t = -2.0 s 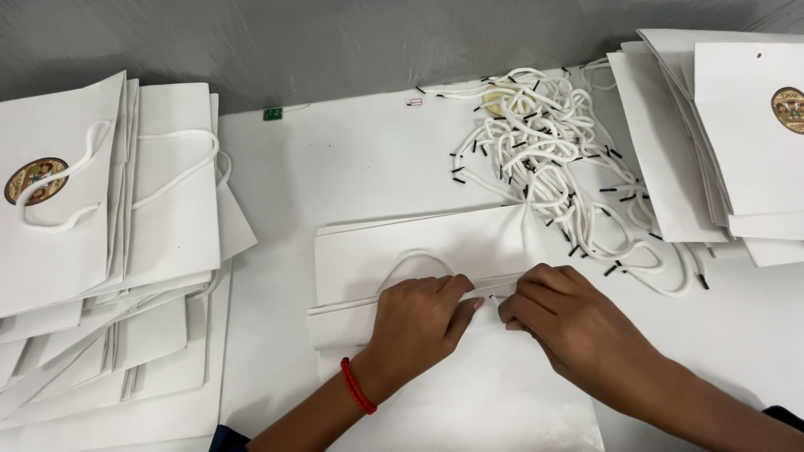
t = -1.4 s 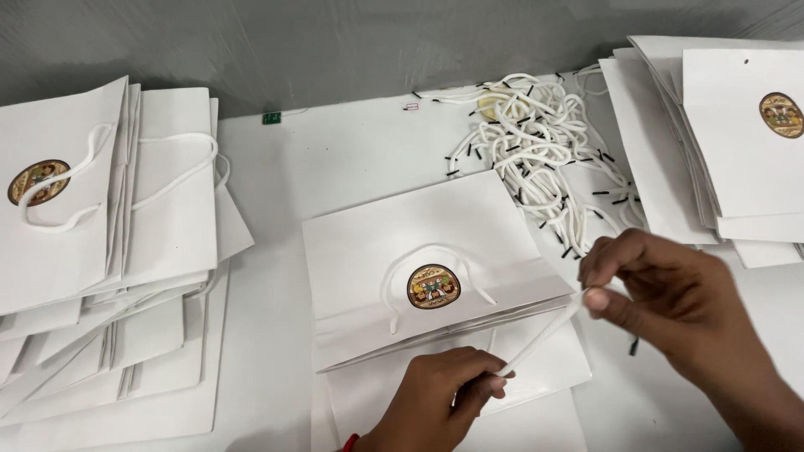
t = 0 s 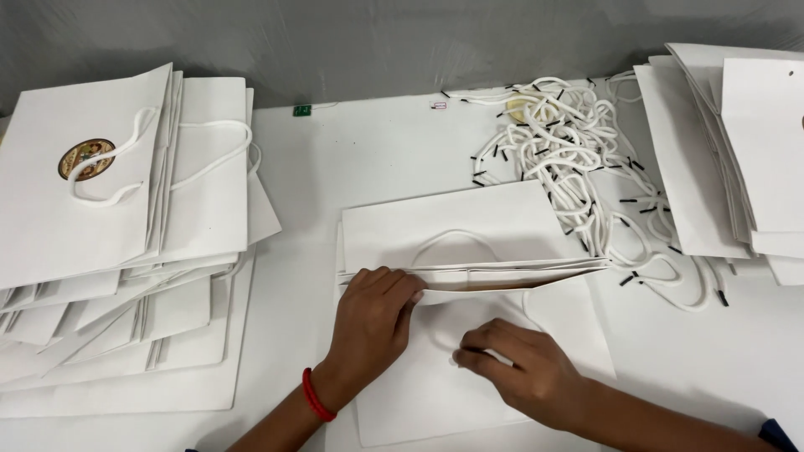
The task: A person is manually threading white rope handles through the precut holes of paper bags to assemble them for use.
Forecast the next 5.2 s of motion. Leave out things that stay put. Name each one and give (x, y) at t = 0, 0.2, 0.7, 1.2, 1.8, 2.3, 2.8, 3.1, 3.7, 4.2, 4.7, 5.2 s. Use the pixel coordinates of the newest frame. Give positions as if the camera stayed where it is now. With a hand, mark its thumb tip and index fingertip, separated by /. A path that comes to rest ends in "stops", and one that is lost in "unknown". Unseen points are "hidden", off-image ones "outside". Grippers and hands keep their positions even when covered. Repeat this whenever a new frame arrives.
white paper bag with round logo: (471, 295) (475, 290) (474, 283) (475, 284) (480, 288) (482, 293) (485, 296) (484, 295) (481, 292) (465, 298) (119, 164) (119, 164)
white paper bag with round logo: hidden hidden hidden hidden hidden hidden hidden hidden hidden hidden (453, 338) (471, 332)
white rope handle with black tips: (528, 316) (503, 312) (528, 312) (511, 316) (508, 355) (507, 364) (527, 363) (532, 381) (457, 427) (496, 429) (217, 122) (217, 122)
left hand: (410, 296)/(418, 293) (405, 294)/(422, 285) (411, 298)/(418, 287) (420, 307)/(421, 302) (441, 319)/(431, 314) (440, 320)/(428, 314) (417, 319)/(422, 305) (422, 322)/(429, 301) (374, 327)/(368, 317) (360, 347)/(337, 314) (174, 273)/(140, 247) (382, 346)/(343, 285)
right hand: (469, 361)/(460, 354) (463, 322)/(443, 312) (428, 310)/(429, 311) (427, 306)/(433, 296) (447, 313)/(440, 307) (449, 315)/(455, 307) (441, 369)/(431, 329) (449, 414)/(422, 372) (577, 303)/(600, 270) (611, 291)/(604, 265) (539, 326)/(529, 303) (558, 332)/(559, 271)

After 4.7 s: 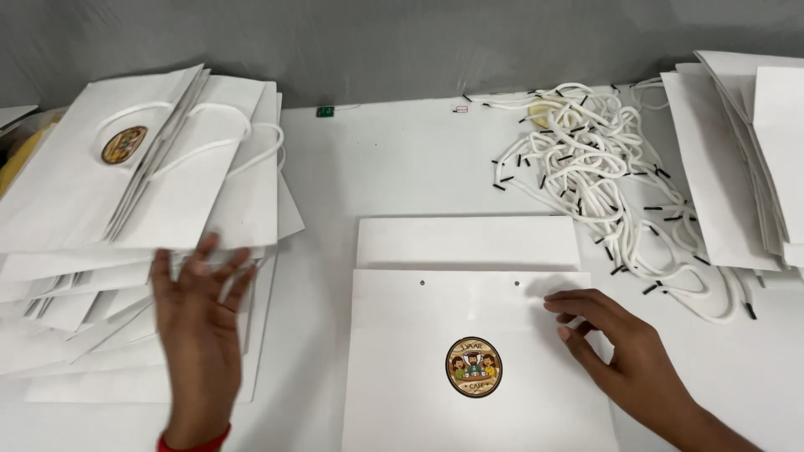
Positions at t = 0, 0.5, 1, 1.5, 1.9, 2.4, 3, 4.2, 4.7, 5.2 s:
white paper bag with round logo: (471, 342) (489, 337) (494, 342) stops
white rope handle with black tips: hidden hidden (611, 222) (608, 258) (588, 258) (603, 257) (607, 258) (603, 276) (599, 338) (542, 347)
left hand: (205, 268)/(172, 242) (400, 347)/(363, 285) (537, 356)/(517, 281) (537, 319)/(526, 279) (529, 311)/(524, 286) (524, 308)/(525, 294) (525, 308)/(525, 301) (527, 309)/(532, 285) (541, 389)/(555, 366) (456, 323)/(442, 279)
right hand: (560, 333)/(549, 310) (578, 339)/(581, 278) (615, 243)/(608, 226) (595, 298)/(585, 286) (547, 311)/(538, 297) (544, 307)/(539, 275) (545, 310)/(533, 285) (556, 339)/(557, 331) (683, 284)/(687, 278) (582, 316)/(545, 302)

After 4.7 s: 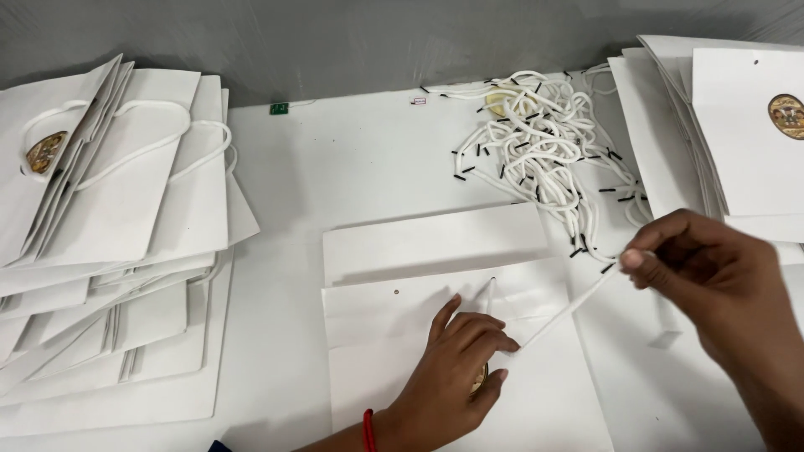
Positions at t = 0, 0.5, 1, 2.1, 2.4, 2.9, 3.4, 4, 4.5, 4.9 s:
white rope handle with black tips: (553, 321) (498, 335) (465, 308) (475, 313) (478, 333) (480, 331) (455, 334) (454, 341) (466, 336) (455, 386)
left hand: (501, 376)/(513, 353) (418, 317)/(401, 274) (404, 312)/(389, 289) (385, 315)/(394, 298) (403, 309)/(399, 300) (409, 314)/(403, 311) (393, 307)/(396, 294) (390, 309)/(399, 293) (417, 331)/(426, 310) (481, 435)/(463, 415)
right hand: (627, 263)/(631, 257) (535, 301)/(499, 290) (412, 310)/(403, 303) (392, 310)/(401, 298) (408, 300)/(411, 291) (414, 304)/(404, 300) (406, 307)/(418, 298) (419, 361)/(428, 353) (463, 301)/(465, 284) (471, 298)/(469, 286)

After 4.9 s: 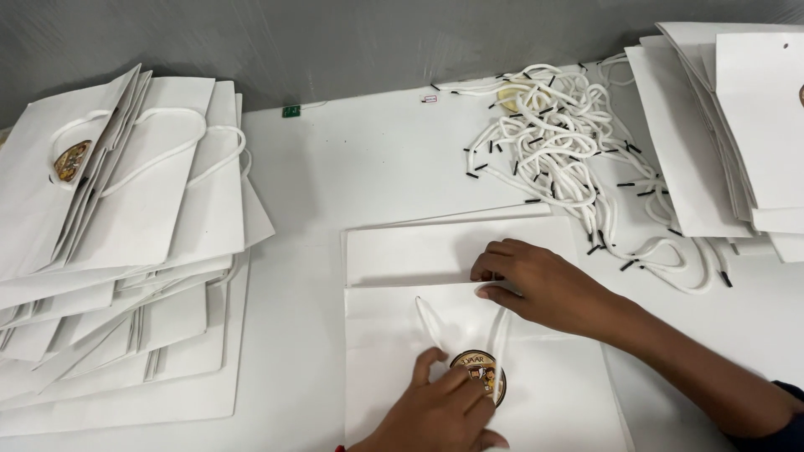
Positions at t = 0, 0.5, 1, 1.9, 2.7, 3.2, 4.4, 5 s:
white paper bag with round logo: (475, 342) (469, 361) (470, 352) (460, 293) (456, 301) (465, 320) (463, 303) (462, 303)
white rope handle with black tips: (467, 383) (470, 401) (468, 402) (432, 231) (429, 230) stops
white rope handle with black tips: hidden hidden hidden hidden hidden (593, 222) (558, 230) (562, 245)
left hand: (494, 432)/(476, 412) (506, 442)/(494, 410) (504, 430)/(503, 408) (478, 390)/(476, 356) (472, 360)/(476, 329) (477, 303)/(464, 301) (486, 281)/(472, 275) (483, 283)/(476, 280)
right hand: (481, 294)/(479, 282) (466, 326)/(466, 308) (469, 323)/(435, 293) (550, 364)/(496, 314) (550, 350)/(495, 318) (608, 238)/(599, 229) (523, 286)/(509, 275) (530, 298)/(514, 277)

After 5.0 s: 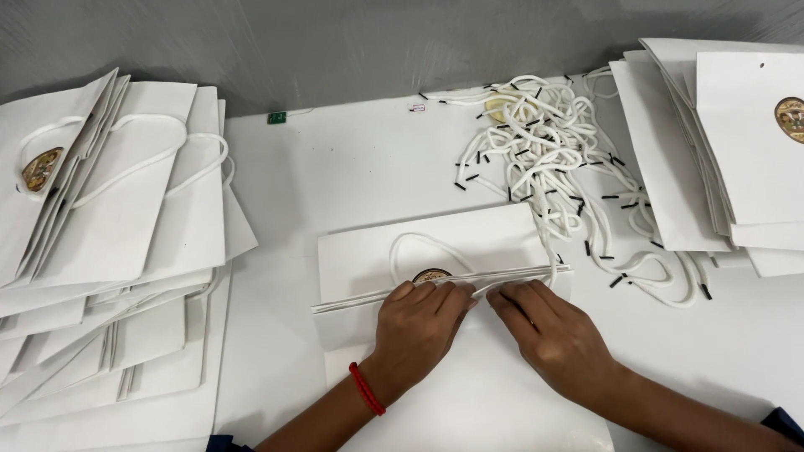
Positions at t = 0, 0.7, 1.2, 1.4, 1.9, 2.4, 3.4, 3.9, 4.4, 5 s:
white paper bag with round logo: (450, 319) (449, 322) (452, 324) (453, 325) (451, 324) (461, 328) (454, 320) (467, 325) (470, 316) (466, 314)
white rope handle with black tips: (550, 261) (546, 251) (553, 258) (555, 259) (560, 300) (559, 358) (489, 382) (515, 356) (475, 339) (498, 332)
left hand: (471, 299)/(465, 295) (468, 310)/(473, 302) (475, 319)/(478, 320) (472, 318)/(478, 317) (469, 308)/(473, 299) (542, 415)/(539, 330) (399, 391)/(404, 363) (400, 326)/(399, 322) (407, 312)/(412, 304) (404, 316)/(412, 304)
right hand: (518, 314)/(502, 293) (506, 310)/(494, 298) (514, 306)/(510, 293) (514, 303)/(510, 291) (541, 362)/(528, 343) (545, 366)/(542, 340) (453, 435)/(450, 419) (453, 429)/(435, 406) (434, 325)/(422, 313) (420, 335)/(416, 327)

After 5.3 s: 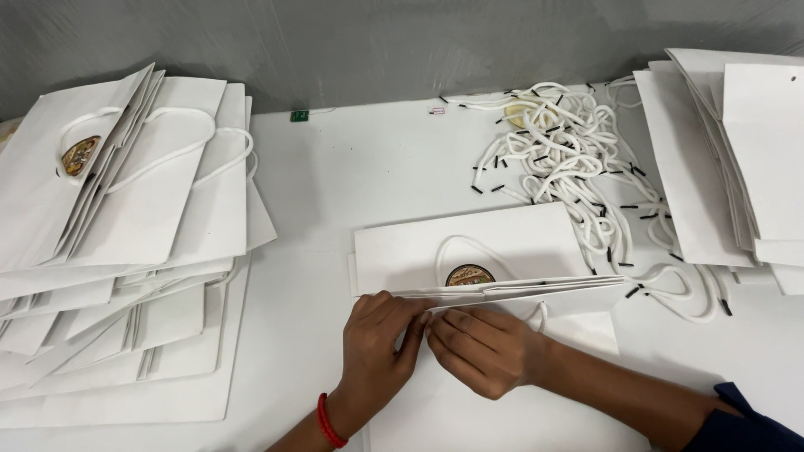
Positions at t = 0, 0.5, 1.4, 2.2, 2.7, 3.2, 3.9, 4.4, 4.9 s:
white paper bag with round logo: (485, 316) (480, 321) (483, 322) (491, 321) (494, 325) (499, 325) (502, 329) (436, 288) (61, 179)
white rope handle with black tips: (456, 236) (456, 236) (456, 236) (456, 236) (456, 236) (456, 236) (478, 264) (414, 212) (16, 149)
white rope handle with black tips: (518, 336) (467, 349) (471, 364) (497, 376) (509, 368) (497, 407) outside outside (119, 102)
left hand: (423, 314)/(430, 305) (423, 314)/(429, 305) (425, 327)/(434, 310) (440, 343)/(441, 340) (424, 336)/(432, 325) (430, 341)/(442, 312) (388, 360)/(369, 330) (308, 373)/(266, 332) (314, 345)/(255, 286)
right hand: (437, 333)/(435, 328) (447, 321)/(460, 326) (436, 328)/(438, 317) (453, 341)/(443, 328) (459, 373)/(456, 358) outside/(447, 427) (609, 334)/(629, 315) (621, 317)/(612, 291) (573, 348)/(569, 310)

